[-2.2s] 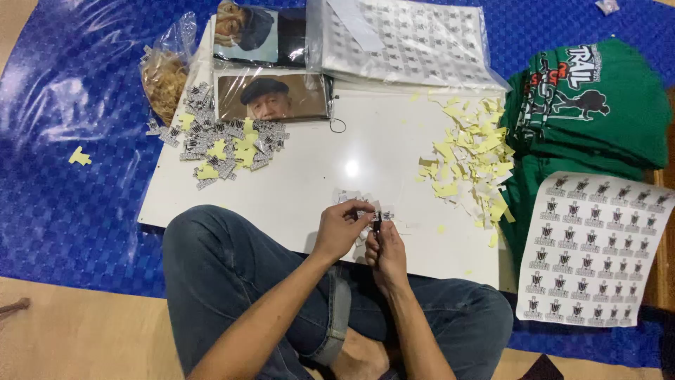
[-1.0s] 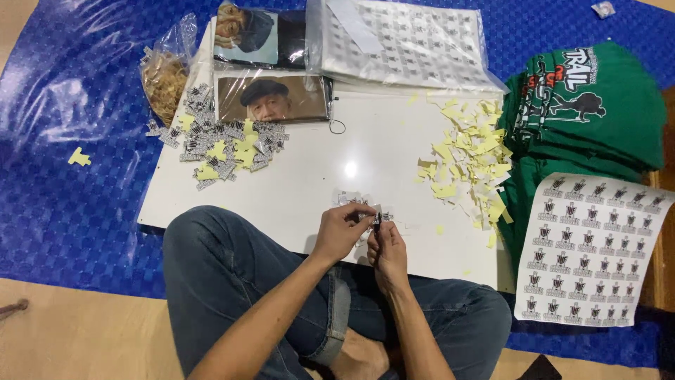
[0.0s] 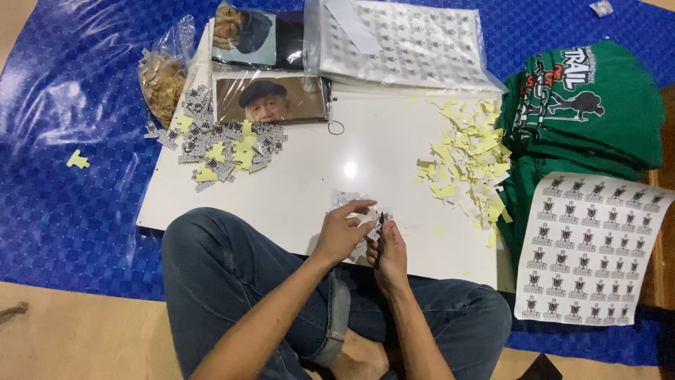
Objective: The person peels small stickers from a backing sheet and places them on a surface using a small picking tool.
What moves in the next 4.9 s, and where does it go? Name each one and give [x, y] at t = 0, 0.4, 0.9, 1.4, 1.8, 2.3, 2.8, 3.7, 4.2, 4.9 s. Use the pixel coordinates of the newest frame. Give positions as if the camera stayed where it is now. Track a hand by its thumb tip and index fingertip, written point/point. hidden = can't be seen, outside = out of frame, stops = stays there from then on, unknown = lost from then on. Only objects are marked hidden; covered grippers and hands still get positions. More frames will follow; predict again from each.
small black-and-white logo sticker: [374, 229] [374, 231] [376, 233] [375, 234] [374, 234] [374, 234] [371, 231] [369, 227] [364, 216] [365, 215]
left hand: [374, 226]/[374, 203] [370, 220]/[369, 212] [375, 224]/[376, 215] [375, 225]/[375, 217] [372, 224]/[374, 218] [374, 224]/[375, 217] [372, 221]/[371, 207] stops

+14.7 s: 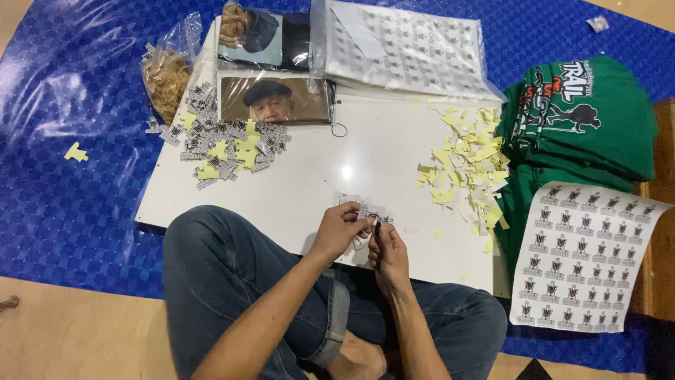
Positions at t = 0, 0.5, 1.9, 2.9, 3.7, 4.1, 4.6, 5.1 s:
small black thread snips: [377, 230] [376, 230] [376, 230] [386, 232] [389, 234] [389, 236] [387, 230] [379, 230]
small black-and-white logo sticker: [370, 214] [370, 216] [366, 231] [373, 224] [375, 217] [366, 211] [364, 211] [362, 205]
left hand: [372, 221]/[369, 215] [372, 221]/[370, 222] [368, 228]/[366, 228] [374, 221]/[371, 222] [382, 229]/[380, 207] [376, 223]/[374, 203] [373, 221]/[374, 206] [368, 212]/[368, 191]
right hand: [381, 225]/[381, 236] [382, 225]/[381, 237] [379, 227]/[381, 241] [373, 232]/[374, 239] [376, 231]/[377, 238] [399, 226]/[383, 220] [398, 224]/[382, 216] [388, 225]/[366, 224]

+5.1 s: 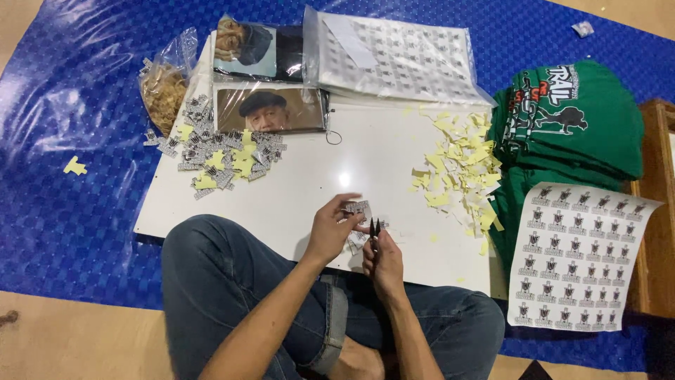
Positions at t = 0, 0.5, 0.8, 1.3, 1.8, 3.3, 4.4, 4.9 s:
left hand: [363, 216]/[363, 196] [365, 216]/[361, 207] [364, 217]/[362, 210] [366, 217]/[366, 209] [365, 220]/[365, 213] [363, 225]/[365, 218] stops
right hand: [383, 229]/[362, 229] [379, 233]/[365, 232] [377, 233]/[367, 236] stops

